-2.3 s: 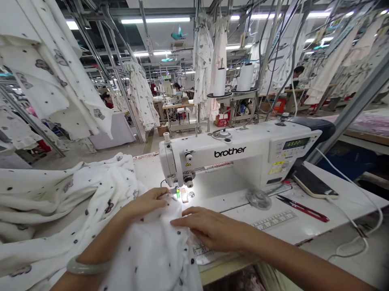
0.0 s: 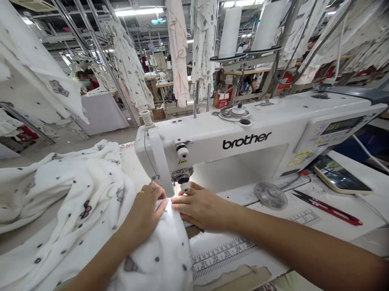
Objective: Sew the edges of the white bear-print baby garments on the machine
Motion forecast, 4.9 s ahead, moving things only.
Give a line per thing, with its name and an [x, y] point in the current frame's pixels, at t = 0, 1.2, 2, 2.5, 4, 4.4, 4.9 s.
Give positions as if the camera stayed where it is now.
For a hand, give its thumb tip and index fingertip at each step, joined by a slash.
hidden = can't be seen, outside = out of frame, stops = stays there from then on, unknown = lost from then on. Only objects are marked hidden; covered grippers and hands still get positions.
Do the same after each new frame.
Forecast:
left hand: [165, 199]/[164, 203] [163, 203]/[168, 198] [162, 239]/[176, 224] [166, 210]/[176, 205] [166, 223]/[174, 221] [161, 203]/[166, 201] [164, 205]/[168, 209]
right hand: [178, 218]/[176, 213] [184, 224]/[188, 209] [187, 268]/[193, 266] [184, 232]/[187, 234] [180, 231]/[178, 231] [180, 221]/[174, 213] [181, 224]/[168, 224]

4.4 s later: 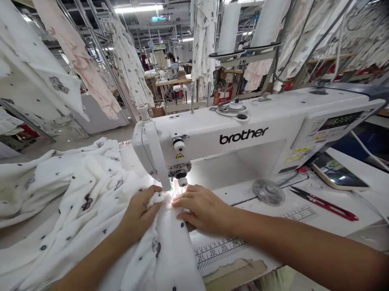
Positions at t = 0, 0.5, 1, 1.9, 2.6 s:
white bear-print baby garment: [94, 210] [93, 212] [97, 208] [103, 208] [95, 207]
left hand: [159, 199]/[164, 197] [162, 200]/[167, 204] [166, 216]/[175, 216] [164, 206]/[168, 210] [164, 209]/[177, 200]
right hand: [178, 216]/[172, 208] [179, 219]/[166, 219] [185, 232]/[189, 228] [185, 225]/[190, 222] [181, 209]/[176, 198]

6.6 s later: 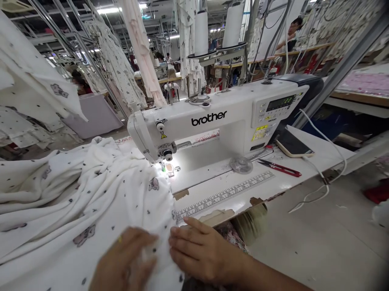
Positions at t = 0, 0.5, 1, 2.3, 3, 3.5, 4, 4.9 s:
white bear-print baby garment: [91, 212] [93, 200] [96, 190] [104, 185] [101, 183] [101, 182] [100, 183] [94, 187]
right hand: [177, 259]/[174, 254] [187, 254]/[190, 255] [185, 239]/[184, 240] [182, 224]/[177, 224] [176, 206]/[172, 209] [174, 199]/[170, 203] [171, 185]/[167, 189] [165, 185]/[166, 185]

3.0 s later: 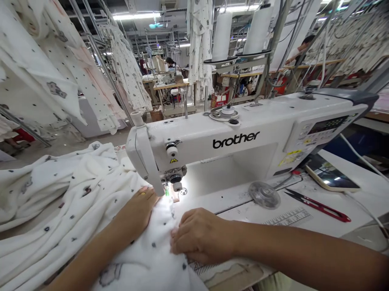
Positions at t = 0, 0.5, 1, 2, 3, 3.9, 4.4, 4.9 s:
white bear-print baby garment: [85, 212] [84, 212] [84, 210] [71, 224] [95, 214] [80, 221] [80, 216] [81, 216]
left hand: [151, 201]/[164, 199] [159, 216]/[172, 205] [156, 193]/[160, 197] [146, 208]/[137, 226] [158, 235]/[175, 222] [156, 232]/[174, 218] [157, 218]/[171, 207] [159, 214]/[173, 205]
right hand: [181, 251]/[175, 255] [179, 239]/[172, 244] [175, 215]/[170, 221] [168, 217]/[168, 216] [186, 228]/[190, 228] [177, 220]/[173, 215] [175, 209]/[174, 205] [174, 212]/[172, 200]

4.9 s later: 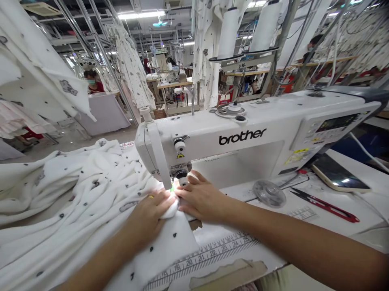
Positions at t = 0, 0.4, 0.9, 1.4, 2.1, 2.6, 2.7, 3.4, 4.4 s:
white bear-print baby garment: [91, 209] [94, 206] [95, 207] [84, 210] [80, 212] [72, 216] [73, 216] [81, 212] [78, 208]
left hand: [164, 209]/[177, 201] [160, 197]/[167, 201] [166, 212]/[178, 205] [165, 205]/[175, 198] [142, 201]/[146, 195] [148, 216]/[154, 200] [143, 214]/[153, 198] [165, 230]/[180, 210] [158, 213]/[175, 208]
right hand: [179, 208]/[176, 197] [180, 208]/[175, 201] [181, 206]/[181, 201] [180, 206]/[178, 198] [188, 247]/[193, 241] [187, 251]/[182, 242] [188, 252]/[186, 243] [190, 258]/[199, 244] [187, 238]/[183, 235]

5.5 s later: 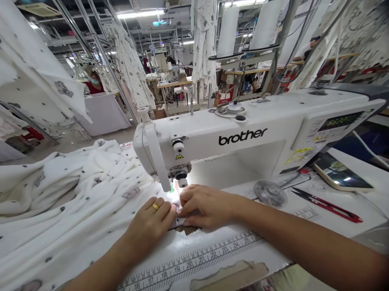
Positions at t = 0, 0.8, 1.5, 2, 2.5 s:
white bear-print baby garment: [82, 207] [81, 204] [88, 201] [79, 203] [88, 200]
left hand: [172, 213]/[177, 211] [169, 213]/[178, 211] [164, 209]/[175, 205] [163, 206]/[176, 201] [160, 206]/[174, 198]
right hand: [185, 227]/[184, 223] [182, 203]/[176, 200] [181, 209]/[175, 202] stops

